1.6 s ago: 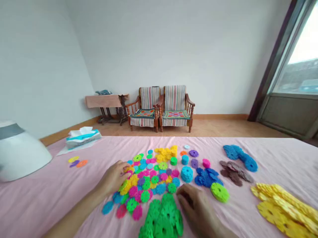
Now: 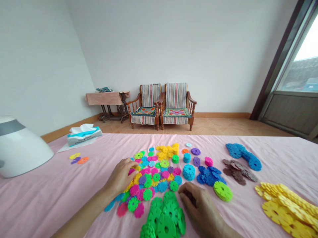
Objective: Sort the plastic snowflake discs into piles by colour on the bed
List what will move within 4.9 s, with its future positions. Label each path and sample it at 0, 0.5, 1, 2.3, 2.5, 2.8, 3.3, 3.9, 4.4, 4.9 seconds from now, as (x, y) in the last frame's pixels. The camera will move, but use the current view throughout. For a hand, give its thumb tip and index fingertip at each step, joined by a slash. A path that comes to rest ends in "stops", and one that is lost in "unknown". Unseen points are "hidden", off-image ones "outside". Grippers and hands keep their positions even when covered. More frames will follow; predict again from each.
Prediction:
small yellow disc: (135, 167) (139, 160) (160, 150) hidden hidden hidden hidden hidden hidden hidden
small yellow disc: hidden hidden hidden (139, 167) (150, 156) (159, 150) hidden hidden hidden hidden
small pink disc: (170, 170) (170, 170) (170, 170) (170, 170) (170, 170) (170, 170) (170, 170) (168, 169) (166, 168) (181, 158)
left hand: (137, 171)/(140, 167) (141, 163)/(141, 163) (159, 150)/(160, 149) (141, 171)/(139, 170) (152, 161)/(151, 159) (160, 151)/(161, 151) (144, 169)/(147, 171) (142, 168)/(144, 169) stops
right hand: (182, 194)/(179, 200) (182, 194)/(179, 200) (182, 193)/(180, 199) (181, 194)/(179, 200) (181, 194)/(180, 200) (182, 193)/(180, 199) (183, 191)/(180, 195) (165, 177)/(162, 173) (166, 172)/(165, 176) (164, 174)/(166, 179)

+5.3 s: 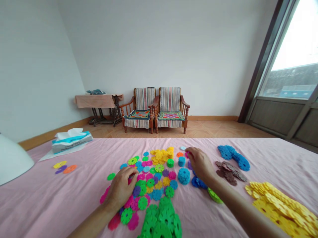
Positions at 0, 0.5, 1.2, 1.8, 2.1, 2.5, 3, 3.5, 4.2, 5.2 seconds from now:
stack of pink discs: (202, 164) (202, 164) (201, 160) (201, 145) (203, 147) (204, 150) stops
small pink disc: (187, 154) (203, 152) hidden hidden hidden hidden hidden hidden hidden hidden
small pink disc: (172, 175) (172, 175) (172, 175) (172, 175) (172, 175) (172, 175) (172, 175) (171, 175) (207, 150) (210, 155)
right hand: (189, 153)/(185, 152) (201, 151)/(202, 151) (198, 161)/(198, 157) (198, 148)/(199, 145) (201, 148)/(202, 145) (203, 147)/(203, 146) (175, 178)/(172, 181) (174, 175)/(172, 181) (206, 149)/(207, 151) (196, 164)/(194, 165)

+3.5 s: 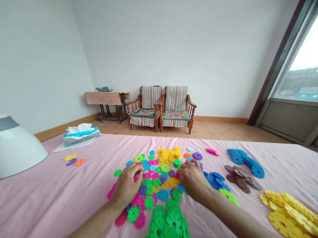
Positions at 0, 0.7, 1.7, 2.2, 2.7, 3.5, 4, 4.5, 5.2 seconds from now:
small pink disc: (178, 176) (216, 153) (221, 158) stops
left hand: (141, 172)/(145, 173) (142, 172)/(145, 173) (142, 171)/(145, 172) (142, 171)/(145, 171) (143, 171)/(145, 172) (138, 166)/(140, 165) (153, 173)/(156, 175) (147, 185)/(151, 179) (153, 175)/(154, 174)
right hand: (181, 176)/(180, 182) (215, 152)/(216, 154) (206, 166)/(203, 168) (222, 166)/(221, 166) (223, 197)/(222, 178) (214, 197)/(210, 182) (195, 218)/(201, 227) stops

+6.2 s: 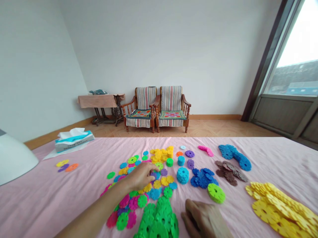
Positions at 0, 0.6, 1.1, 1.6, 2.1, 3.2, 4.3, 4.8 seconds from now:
small purple disc: (164, 173) (164, 172) (166, 178) (187, 200) (199, 166) (195, 163) stops
left hand: (153, 178)/(160, 175) (163, 175)/(168, 172) (166, 182)/(168, 178) (174, 198)/(182, 186) (135, 177)/(135, 175) (128, 176)/(128, 174) (124, 174)/(125, 174) (124, 175)/(125, 175)
right hand: (184, 212)/(190, 221) (184, 212)/(189, 219) (186, 205)/(190, 213) (186, 200)/(184, 198) (198, 168)/(196, 168) (168, 179)/(161, 184) (175, 185)/(171, 187) (185, 198)/(178, 202)

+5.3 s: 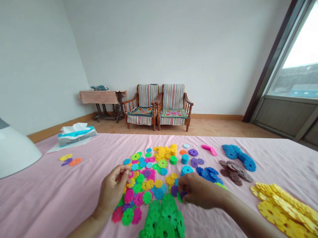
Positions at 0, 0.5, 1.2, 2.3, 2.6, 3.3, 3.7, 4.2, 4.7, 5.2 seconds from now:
small purple disc: (174, 190) (177, 192) (200, 156) (202, 159) stops
small purple disc: (147, 173) (147, 173) (147, 173) (147, 173) (147, 173) (147, 175) (141, 181) (134, 189) (134, 189) (134, 175)
small green disc: (180, 197) (183, 198) (186, 200) stops
left hand: (130, 171)/(130, 171) (131, 171)/(130, 171) (130, 172)/(130, 171) (130, 172)/(129, 171) (130, 171)/(129, 170) (124, 168)/(124, 166) (139, 201)/(145, 175) (144, 167)/(151, 157) (137, 195)/(136, 190) (134, 179)/(141, 175)
right hand: (189, 201)/(185, 200) (184, 198)/(175, 194) (199, 158)/(200, 158) (198, 175)/(197, 171) (199, 168)/(197, 164) (150, 177)/(143, 175) (157, 177)/(157, 181) (188, 195)/(180, 196) (188, 197)/(181, 197) (189, 197)/(183, 199)

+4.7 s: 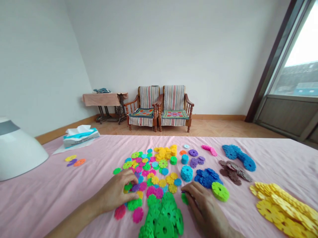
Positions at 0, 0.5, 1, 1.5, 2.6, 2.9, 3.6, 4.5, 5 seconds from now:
small purple disc: (135, 188) (135, 174) (134, 174) (143, 173) (179, 189) (179, 189) (182, 190) (199, 158) (200, 158)
left hand: (138, 194)/(137, 189) (136, 178)/(142, 174) (133, 180)/(137, 177) (145, 180)/(147, 176) (142, 162)/(143, 161) (123, 157)/(122, 156) (124, 159)/(124, 158) stops
right hand: (187, 195)/(180, 195) (187, 195)/(182, 197) (187, 195)/(181, 196) (187, 194)/(180, 195) (186, 192)/(181, 186) (189, 196)/(185, 189) (184, 194)/(181, 187) (198, 159)/(199, 159) (199, 160)/(199, 165)

